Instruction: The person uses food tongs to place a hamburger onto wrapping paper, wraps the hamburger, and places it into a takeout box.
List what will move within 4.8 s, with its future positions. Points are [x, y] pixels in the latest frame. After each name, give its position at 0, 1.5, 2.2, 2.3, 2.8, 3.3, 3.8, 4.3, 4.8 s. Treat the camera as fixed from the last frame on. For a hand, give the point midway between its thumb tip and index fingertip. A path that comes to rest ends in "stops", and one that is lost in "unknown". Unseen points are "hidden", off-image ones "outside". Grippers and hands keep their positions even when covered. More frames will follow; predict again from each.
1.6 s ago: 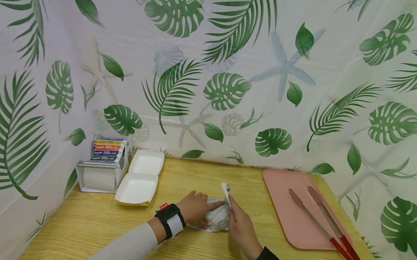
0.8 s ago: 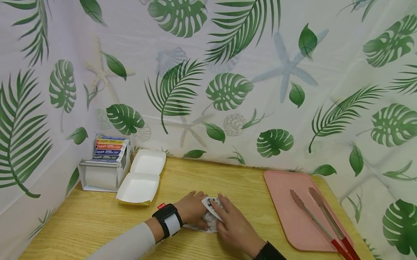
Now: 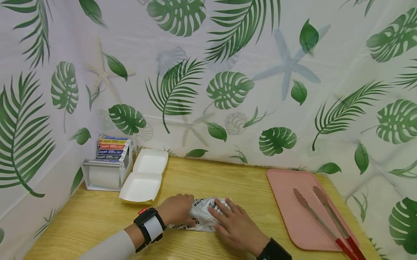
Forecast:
hamburger in newsprint wrapping paper: [205, 214] [199, 214] [208, 211] [208, 211] [208, 211] [217, 213] [224, 216] stops
left hand: [201, 208] [185, 206] [208, 191] [205, 187] [205, 183] unknown
right hand: [218, 208] [218, 210] [219, 211] [219, 211] [219, 211] [221, 215] [233, 203] stops

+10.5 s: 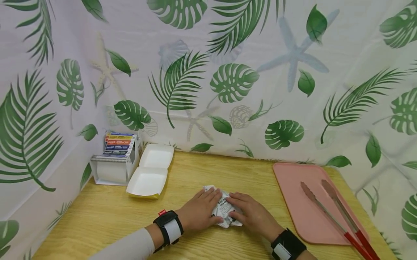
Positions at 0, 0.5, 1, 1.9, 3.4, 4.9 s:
left hand: [228, 199] [208, 180] [124, 169] [120, 169] [108, 178] [111, 157]

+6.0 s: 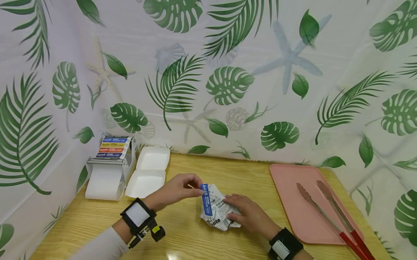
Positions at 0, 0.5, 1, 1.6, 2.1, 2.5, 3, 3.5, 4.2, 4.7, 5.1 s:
blue sticker label: [206, 200] [230, 207] [234, 206] [235, 207] [235, 210] [234, 211] stops
left hand: [210, 185] [233, 192] [237, 193] [237, 193] [237, 198] [237, 199] [237, 197] [239, 199] [238, 205] [238, 204] [233, 197]
right hand: [230, 201] [233, 198] [238, 198] [241, 200] [242, 205] [240, 206] stops

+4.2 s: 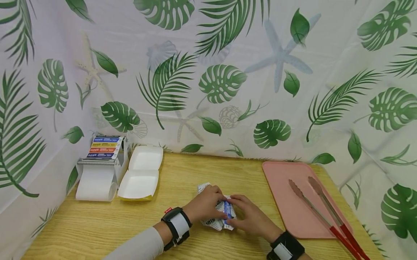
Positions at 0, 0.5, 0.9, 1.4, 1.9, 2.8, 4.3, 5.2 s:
hamburger in newsprint wrapping paper: [216, 212] [216, 212] [216, 210] [213, 208] [214, 208] [217, 207] [224, 207] [179, 224]
white clamshell takeout box: [141, 173] [141, 173] [141, 173] [141, 173] [142, 172] [168, 199] [181, 208] [181, 208]
blue sticker label: [228, 212] [228, 213] [228, 212] [228, 212] [230, 213] [233, 212] [239, 208] [194, 224]
left hand: [232, 203] [231, 202] [227, 195] [192, 183] [167, 188] [189, 223] [218, 192] [176, 211]

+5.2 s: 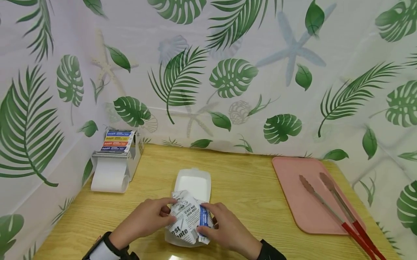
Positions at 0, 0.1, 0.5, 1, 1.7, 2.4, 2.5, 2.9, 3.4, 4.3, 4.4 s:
left hand: [187, 204] [186, 206] [187, 210] [189, 213] [190, 218] [193, 213] stops

